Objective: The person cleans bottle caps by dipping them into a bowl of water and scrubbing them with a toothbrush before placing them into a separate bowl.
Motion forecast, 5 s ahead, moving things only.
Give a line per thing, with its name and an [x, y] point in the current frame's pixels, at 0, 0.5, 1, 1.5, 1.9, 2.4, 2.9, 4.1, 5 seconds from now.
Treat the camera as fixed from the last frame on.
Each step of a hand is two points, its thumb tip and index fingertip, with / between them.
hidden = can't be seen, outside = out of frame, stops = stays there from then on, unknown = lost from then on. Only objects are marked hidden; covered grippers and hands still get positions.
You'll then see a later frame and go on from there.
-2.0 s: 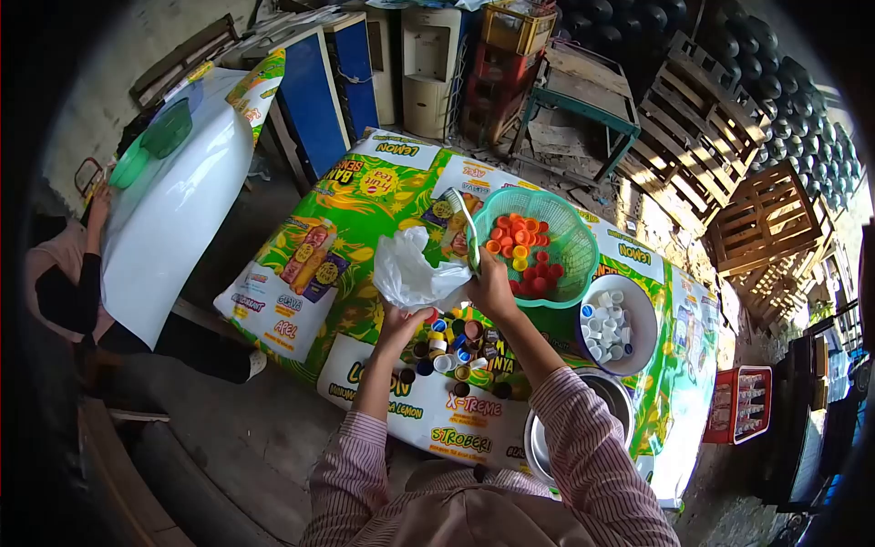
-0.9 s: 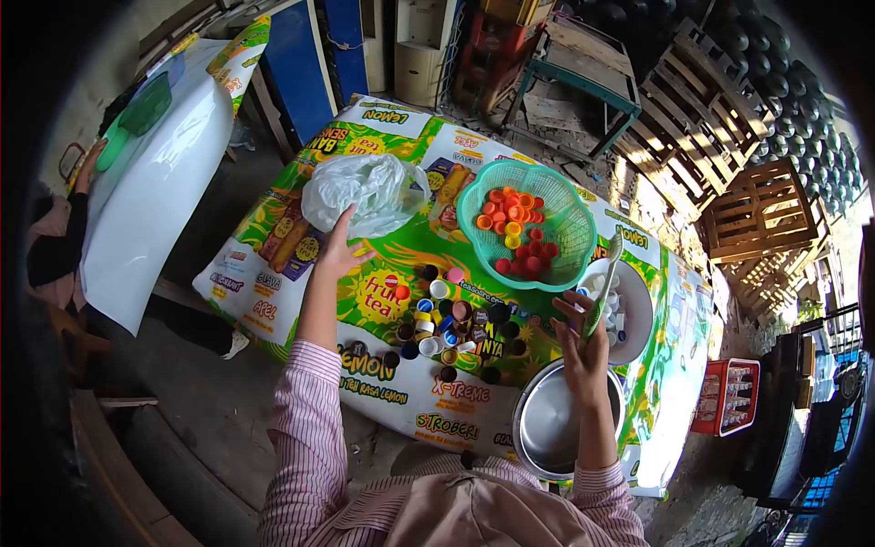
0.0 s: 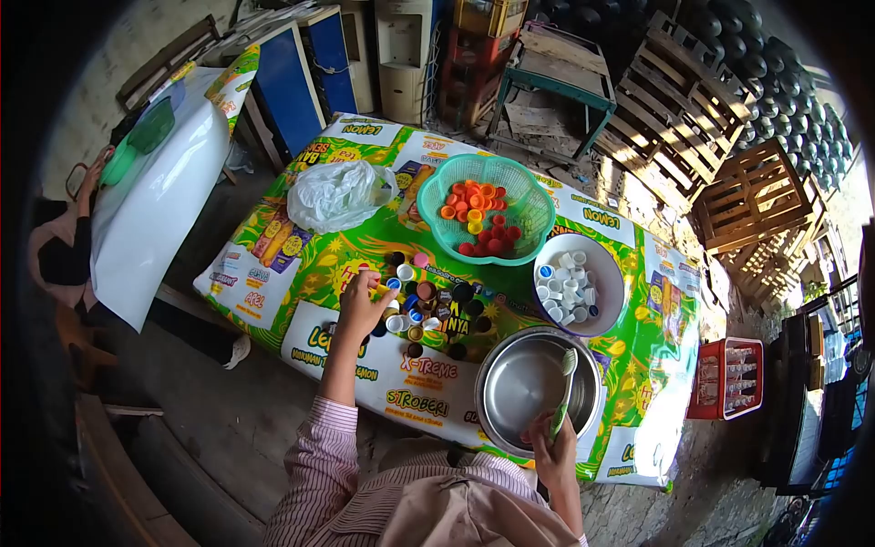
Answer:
green and white toothbrush: [563, 397] [629, 401] [629, 417] [617, 415] [592, 413] [597, 410] [581, 412] [590, 401] [577, 413]
yellow bottle cap: hidden [531, 399] [529, 395] [541, 394] [542, 398] [550, 390] [544, 384] stops
left hand: [395, 291]/[379, 276] [536, 409]/[532, 397] [528, 406]/[540, 370] [539, 404]/[545, 359] [542, 405]/[552, 368] [557, 399]/[557, 384] [540, 375]/[551, 382] [551, 372]/[546, 389] [553, 369]/[541, 393]
right hand: [534, 427]/[542, 433] [605, 433]/[608, 436] [609, 445]/[610, 447] [606, 447]/[606, 435] [595, 446]/[601, 422] [602, 442]/[608, 417] [589, 446]/[595, 421] [600, 434]/[603, 407] [592, 442]/[589, 419]

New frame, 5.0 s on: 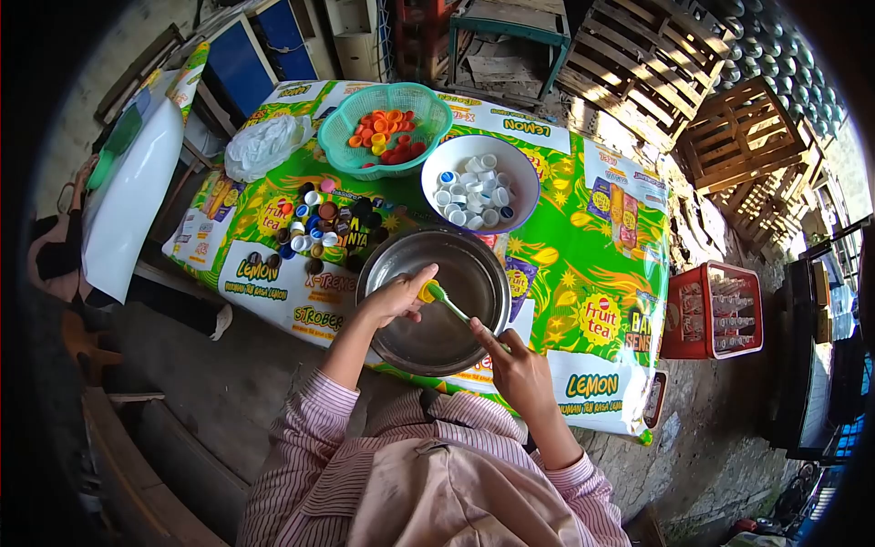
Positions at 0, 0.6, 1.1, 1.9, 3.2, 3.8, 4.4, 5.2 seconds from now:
green and white toothbrush: [462, 316] [481, 317] [489, 320] [488, 327] [491, 325] [486, 327] [481, 323] [515, 321]
yellow bottle cap: [427, 291] [430, 300] [431, 305] [424, 283] [352, 151] stops
left hand: [434, 266]/[430, 298] [447, 293]/[426, 297] [436, 318]/[440, 286] [408, 297]/[419, 249] [343, 163]/[332, 151] [285, 219]/[281, 203] [320, 218]/[315, 219] [427, 317]/[428, 253]
right hand: [495, 359]/[472, 320] [502, 359]/[494, 324] [505, 364]/[499, 332] [501, 368]/[499, 335] [505, 369]/[505, 335] [502, 371]/[499, 337] [497, 365]/[496, 330] [526, 364]/[528, 331]

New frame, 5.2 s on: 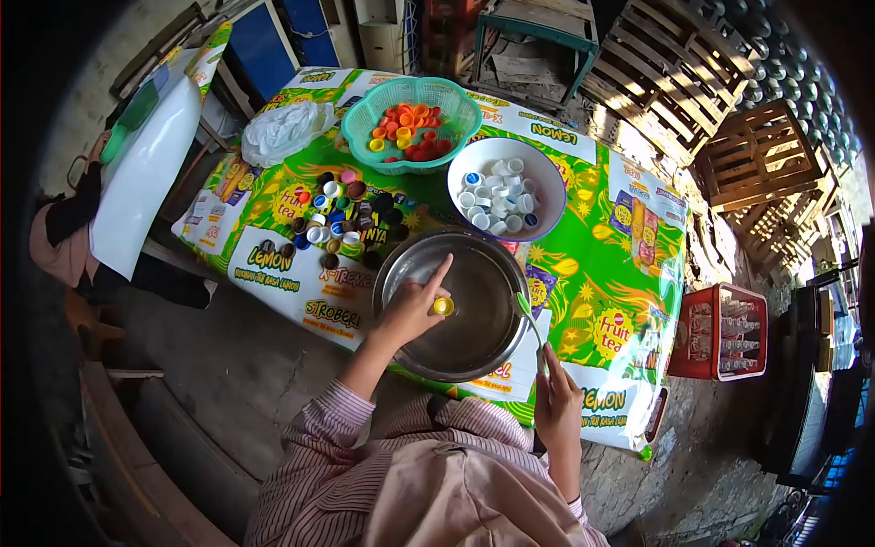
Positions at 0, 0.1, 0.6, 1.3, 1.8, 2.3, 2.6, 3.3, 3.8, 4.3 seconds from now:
green and white toothbrush: [536, 334] [537, 337] [515, 333] [481, 328] [483, 326] [501, 317] [488, 317] [494, 318] stops
left hand: [444, 320]/[451, 256] [441, 320]/[451, 257] [451, 320]/[443, 250] [443, 296]/[457, 282] [450, 288]/[467, 285] [439, 283]/[456, 287] [439, 287]/[453, 290] [462, 314]/[430, 258] [456, 312]/[429, 246] [457, 315]/[418, 242]
right hand: [542, 377]/[548, 344] [542, 382]/[548, 347] [523, 378]/[528, 344] [493, 370]/[493, 336] [493, 373]/[491, 338] [506, 362]/[514, 328] [496, 363]/[498, 328] [500, 363]/[499, 327] [500, 364]/[500, 329] [508, 364]/[506, 328]

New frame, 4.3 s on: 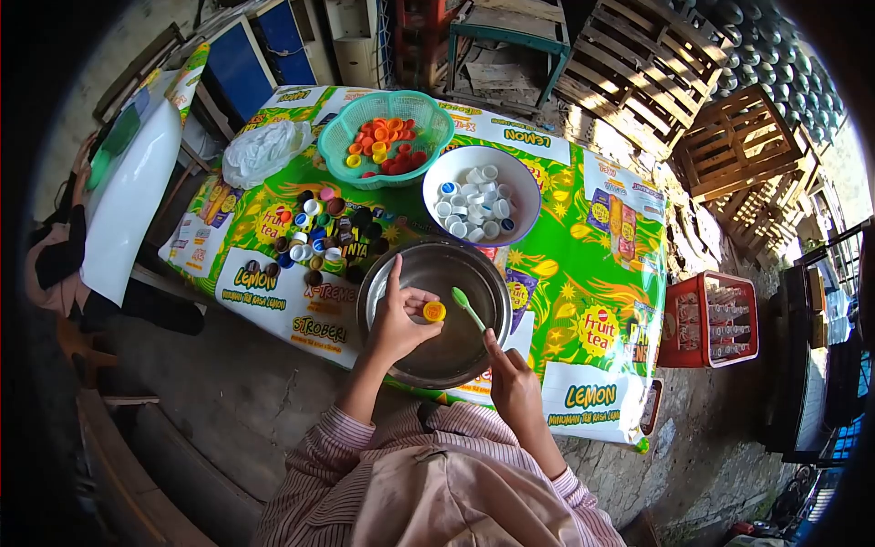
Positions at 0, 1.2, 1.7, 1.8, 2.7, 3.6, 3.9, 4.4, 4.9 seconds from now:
green and white toothbrush: [479, 323] [466, 317] [476, 327] [483, 333] [484, 335] [475, 334] [477, 339] [477, 341] [487, 331]
yellow bottle cap: [433, 312] [443, 316] [449, 322] [438, 313] [439, 339] [356, 150] [346, 142] stops
orange-red bottle cap: [283, 216] [283, 216] [283, 216] [283, 216] [283, 216] [283, 216] [283, 216] [285, 216] [302, 220]
left hand: [439, 322]/[396, 254] [437, 313]/[445, 301] [444, 317]/[444, 311] [431, 309]/[430, 302] [434, 335]/[438, 331] [351, 144]/[331, 129] [292, 231]/[288, 226] [290, 230]/[287, 217] [311, 228]/[301, 214]
right hand: [492, 367]/[488, 331] [479, 363]/[479, 326] [488, 369]/[486, 335] [496, 373]/[492, 340] [510, 370]/[506, 343] [494, 370]/[487, 341] [494, 372]/[490, 348] [494, 370]/[487, 347] [501, 368]/[500, 336]

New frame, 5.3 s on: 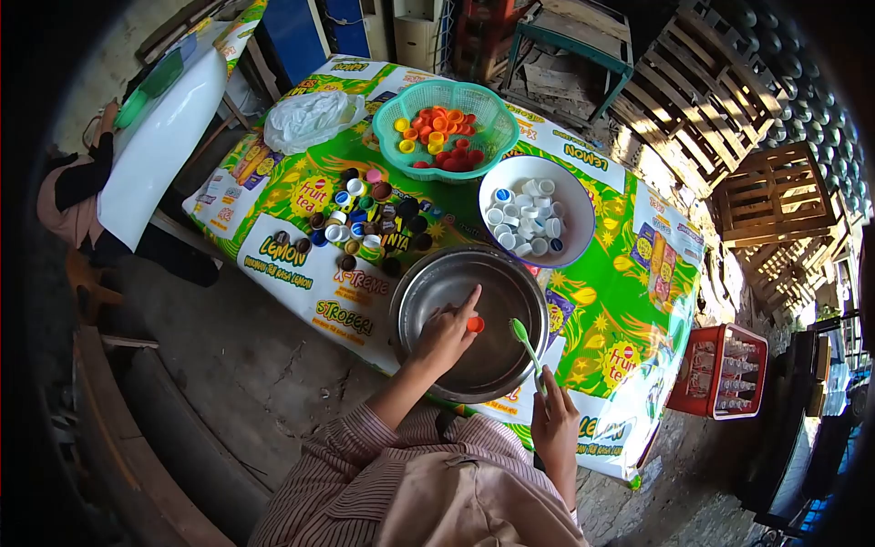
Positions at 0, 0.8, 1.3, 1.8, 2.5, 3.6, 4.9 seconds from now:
green and white toothbrush: [532, 356] [525, 348] [497, 352] stops
left hand: [474, 336]/[478, 291] [480, 336]/[478, 318] [480, 339]/[455, 274] [475, 337]/[455, 273] [472, 333]/[473, 296] [480, 341]/[449, 270] [470, 330]/[479, 316]
right hand: [538, 395]/[547, 366] [528, 389]/[539, 356] [507, 396]/[509, 364] stops

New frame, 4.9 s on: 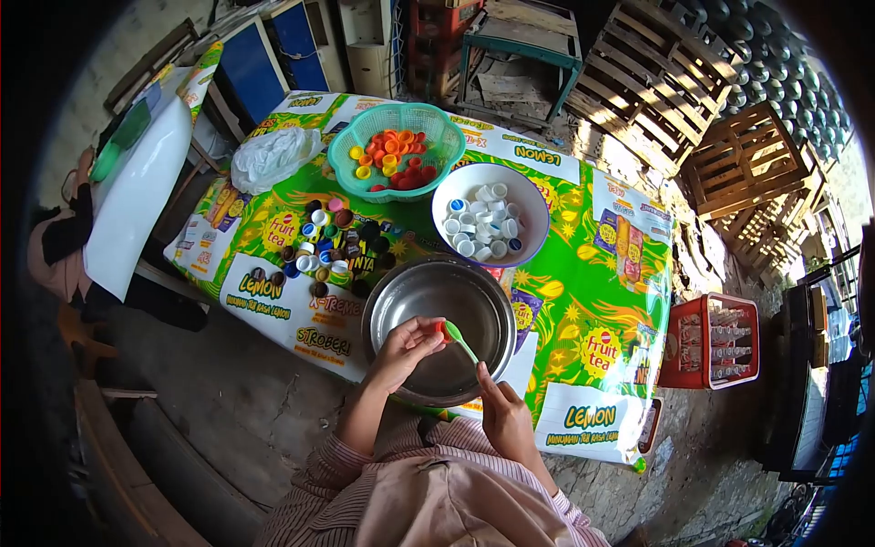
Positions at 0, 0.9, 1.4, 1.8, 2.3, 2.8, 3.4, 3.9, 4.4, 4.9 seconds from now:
green and white toothbrush: [470, 354] [473, 364] [485, 365] [480, 362] [472, 368] [493, 357] [504, 353] [498, 354] [468, 357] [471, 353]
orange-red bottle cap: [439, 328] [423, 309] hidden hidden hidden hidden hidden hidden hidden hidden
gold bottle cap: [321, 273] [321, 273] [321, 273] [321, 273] [318, 285] [303, 265] [439, 335] [438, 335] [445, 334] [445, 326]
left hand: [436, 335]/[444, 322] [425, 318]/[429, 303] [368, 156]/[347, 143] [294, 269]/[292, 259] [327, 283]/[321, 278] [313, 273]/[307, 272] [438, 345]/[439, 280] [439, 346]/[432, 279] [445, 345]/[410, 273] [443, 340]/[410, 274]
right hand: [484, 395]/[481, 364] [489, 402]/[485, 374] [498, 401]/[494, 374] [495, 399]/[490, 371] [491, 404]/[483, 375] [508, 397]/[505, 368] [516, 396]/[518, 366] [508, 395]/[510, 364] [486, 396]/[483, 367] [484, 396]/[482, 364]

